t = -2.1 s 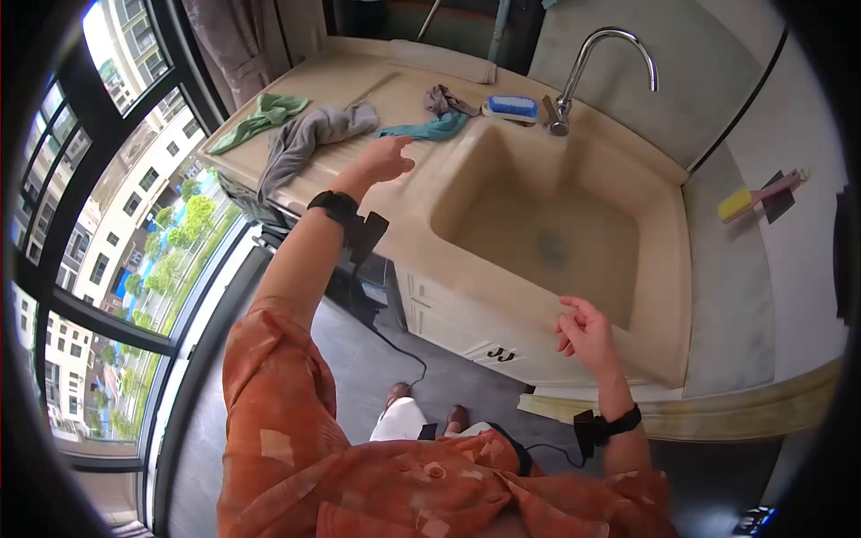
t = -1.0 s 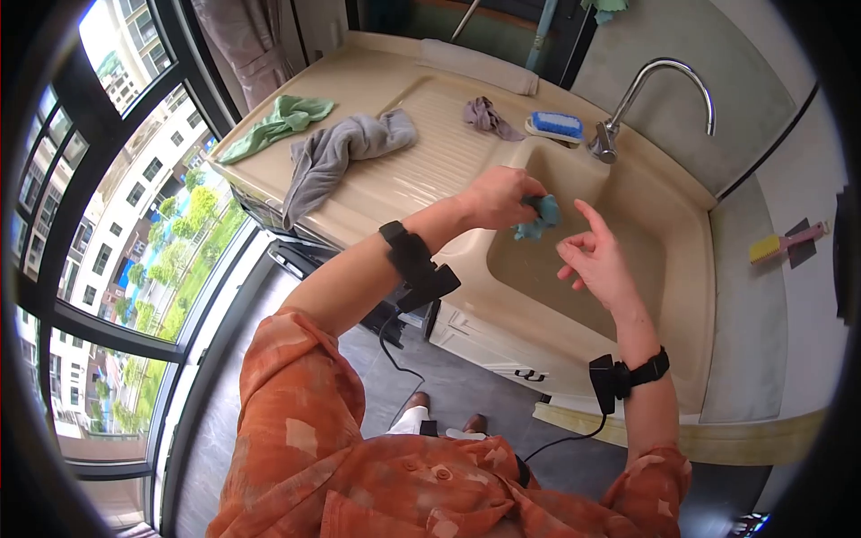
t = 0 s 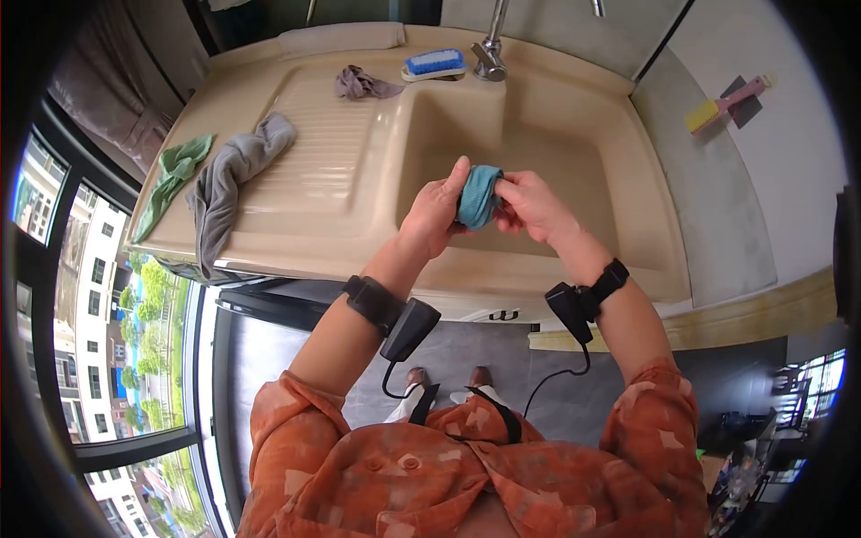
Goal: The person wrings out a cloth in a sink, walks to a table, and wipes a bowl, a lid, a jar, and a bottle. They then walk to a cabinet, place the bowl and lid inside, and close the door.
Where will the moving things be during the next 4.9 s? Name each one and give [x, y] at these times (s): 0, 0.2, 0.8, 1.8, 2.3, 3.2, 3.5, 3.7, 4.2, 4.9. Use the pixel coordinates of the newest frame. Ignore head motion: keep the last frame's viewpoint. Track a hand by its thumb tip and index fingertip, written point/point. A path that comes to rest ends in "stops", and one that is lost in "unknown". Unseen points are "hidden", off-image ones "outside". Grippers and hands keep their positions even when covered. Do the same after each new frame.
teal cloth: [479, 196] [492, 195] [514, 206] [528, 212] [549, 218] [585, 230] [578, 222] [574, 217] [564, 206] [561, 210]
left hand: [472, 165]/[484, 185] [513, 216]/[503, 209] [532, 230]/[530, 223] [551, 225]/[540, 220] [536, 234]/[527, 227] [611, 250]/[606, 243] [586, 246]/[584, 239] [564, 234]/[556, 229] stops
right hand: [487, 186]/[482, 195] [500, 194]/[501, 201] [526, 203]/[527, 194] [544, 214]/[545, 195] [534, 211]/[536, 205] [592, 215]/[598, 210] [581, 217]/[581, 210] [569, 215]/[566, 209] [580, 208]/[581, 185] [568, 217]/[567, 212]

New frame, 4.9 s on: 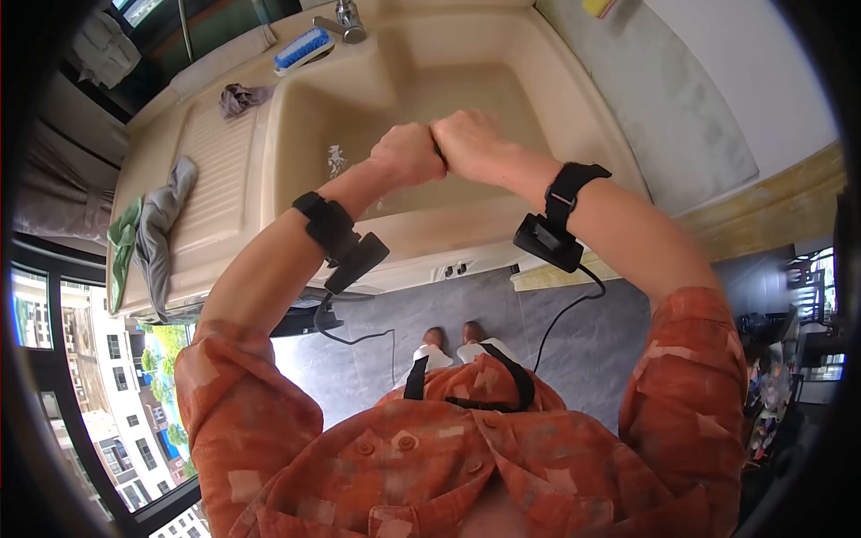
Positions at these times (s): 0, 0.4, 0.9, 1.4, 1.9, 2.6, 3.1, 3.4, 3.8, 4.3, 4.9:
teal cloth: [437, 149] [424, 142] [426, 147] [427, 150] [594, 293] [734, 379] [772, 341] [785, 330] [798, 294] [802, 285] [808, 267]
left hand: [439, 174]/[431, 167] [422, 166]/[412, 162] [435, 184]/[426, 179] [415, 164]/[415, 153] [587, 313]/[585, 279] [731, 377]/[736, 368] [775, 340]/[775, 342] [787, 329]/[785, 330] [797, 282]/[796, 284] [799, 285]/[796, 287] [810, 268]/[810, 270]
right hand: [446, 154]/[447, 149] [431, 139]/[417, 114] [436, 154]/[439, 143] [417, 167]/[429, 156] [608, 311]/[611, 291] [737, 384]/[737, 382] [769, 347]/[769, 344] [785, 336]/[783, 331] [800, 308]/[798, 306] [808, 286]/[807, 284] [806, 267]/[804, 265]

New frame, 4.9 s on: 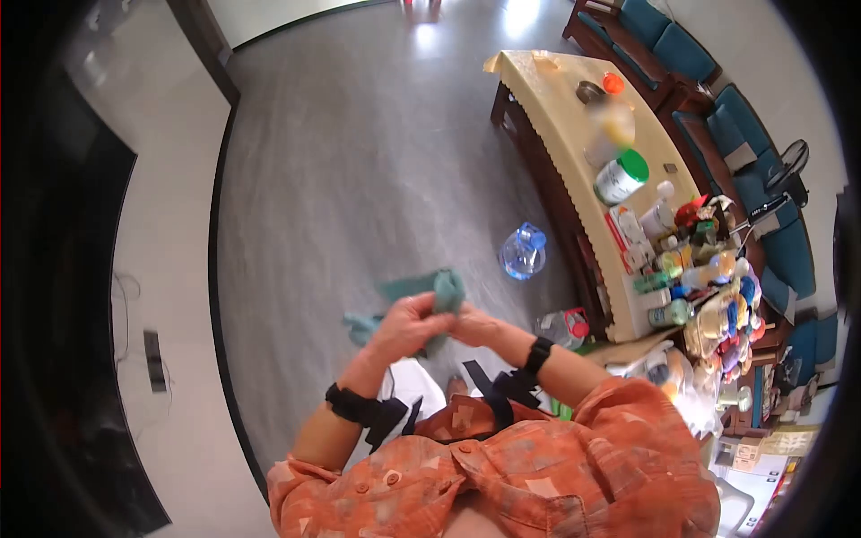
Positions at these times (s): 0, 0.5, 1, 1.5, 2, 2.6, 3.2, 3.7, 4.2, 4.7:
teal cloth: [428, 296] [451, 112] [531, 43] [566, 57] [568, 50] [576, 39] [585, 52] [566, 52] [574, 47] [568, 60]
clear amber flower-shaped bowl: [545, 63] [545, 63] [545, 63] [545, 63] [547, 66] [579, 40] [572, 43] [563, 39] stops
left hand: [440, 303]/[447, 296] [463, 117]/[464, 124] [510, 35]/[510, 40] [530, 47]/[525, 49] [537, 54]/[538, 57] [565, 26]/[575, 32] [564, 29]/[574, 38] [558, 25]/[568, 35] stops
right hand: [428, 315]/[418, 313] [456, 110]/[447, 114] [534, 35]/[523, 36] [574, 55]/[568, 55] [576, 51]/[572, 52] [561, 34]/[563, 35] [575, 47]/[576, 51] [558, 50]/[558, 53] [576, 48]/[580, 52] [568, 56]/[566, 61]

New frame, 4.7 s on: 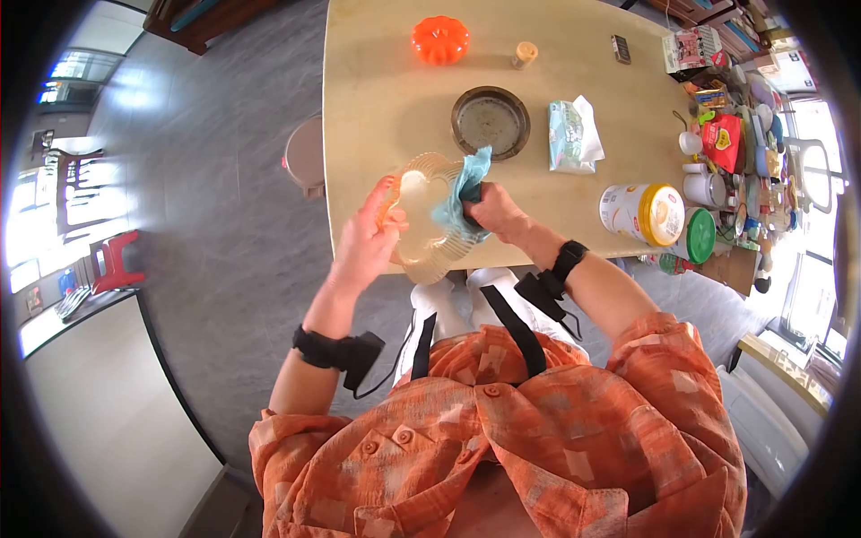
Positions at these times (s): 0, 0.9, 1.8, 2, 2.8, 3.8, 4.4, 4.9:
teal cloth: [464, 199] [426, 207] [165, 297] [151, 265] [96, 218] [61, 187] [62, 180] [56, 166]
clear amber flower-shaped bowl: [430, 215] [336, 230] [157, 293] [147, 283] [84, 218] [69, 185] [64, 195] [52, 204]
left hand: [384, 227]/[389, 180] [284, 230]/[283, 207] [147, 307]/[147, 298] [135, 288]/[135, 280] [80, 229]/[78, 225] [68, 189]/[69, 189] [65, 200]/[65, 201] [53, 208]/[53, 209]
right hand: [457, 201]/[456, 198] [409, 202]/[417, 196] [164, 319]/[164, 313] [143, 278]/[145, 272] [97, 231]/[98, 229] [61, 182]/[62, 185] [60, 172]/[61, 177] [55, 158]/[56, 162]

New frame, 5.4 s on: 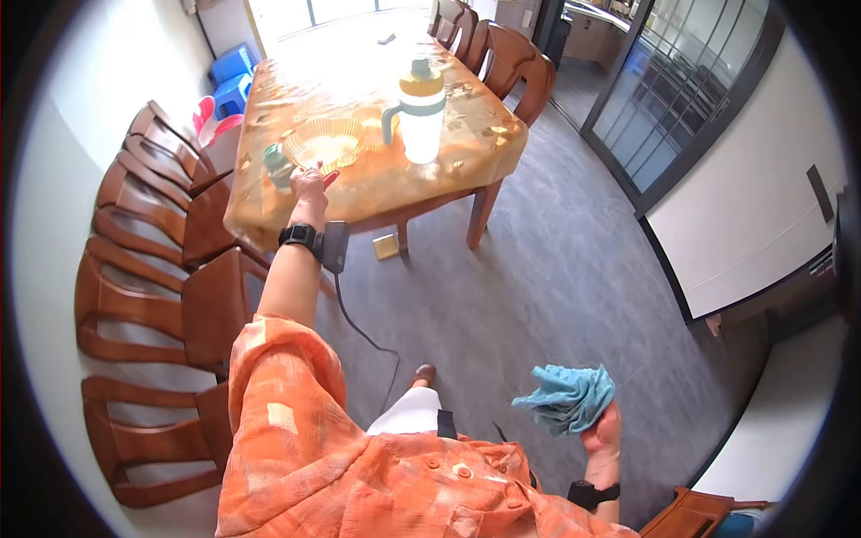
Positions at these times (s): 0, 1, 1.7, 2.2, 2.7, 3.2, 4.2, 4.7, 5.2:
teal cloth: [569, 397] [562, 360] outside outside hidden hidden hidden hidden hidden
clear amber flower-shaped bowl: [324, 145] [371, 132] hidden hidden hidden hidden hidden hidden hidden
left hand: [317, 157]/[315, 156] [354, 150]/[344, 149] [575, 360]/[578, 355] [642, 498]/[641, 496] outside outside unknown
right hand: [606, 389]/[590, 381] [600, 358]/[585, 348] outside outside unknown

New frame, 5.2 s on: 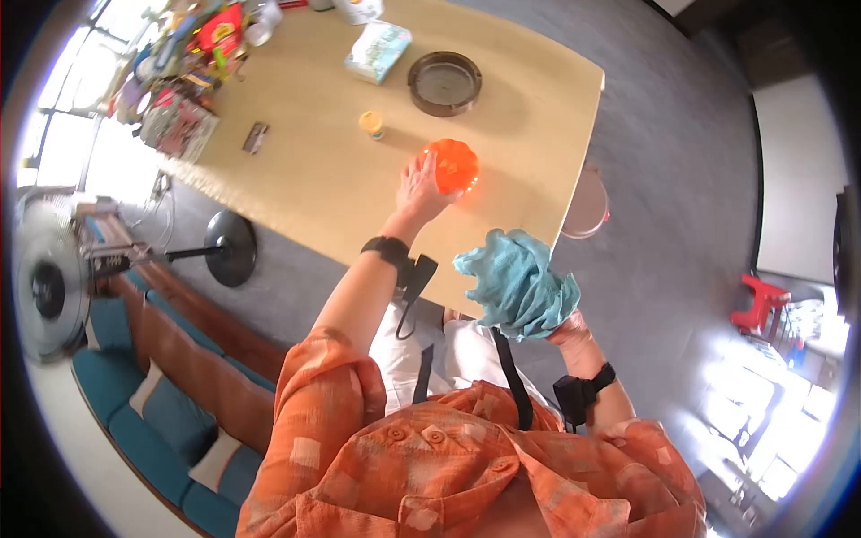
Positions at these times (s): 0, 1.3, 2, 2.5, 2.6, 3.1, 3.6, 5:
teal cloth: [518, 282] [483, 207] [471, 205] [442, 185] [422, 155] [399, 154] [406, 196] [414, 184]
orange pumpkin-shaped lid: [449, 165] [454, 187] [432, 204] [416, 209] [400, 189] [380, 205] [377, 186] [360, 184]
left hand: [457, 191]/[432, 149] [449, 166]/[444, 154] [414, 167]/[428, 173] [419, 214]/[432, 154] [419, 177]/[433, 164] [381, 155]/[410, 153] [372, 178]/[397, 144] [365, 122]/[380, 143]
right hand: [550, 282]/[528, 276] [490, 187]/[475, 189] [481, 210]/[462, 196] [470, 162]/[444, 162] [435, 147]/[417, 147] [385, 183]/[394, 181] [358, 216]/[364, 217] [395, 167]/[400, 165]

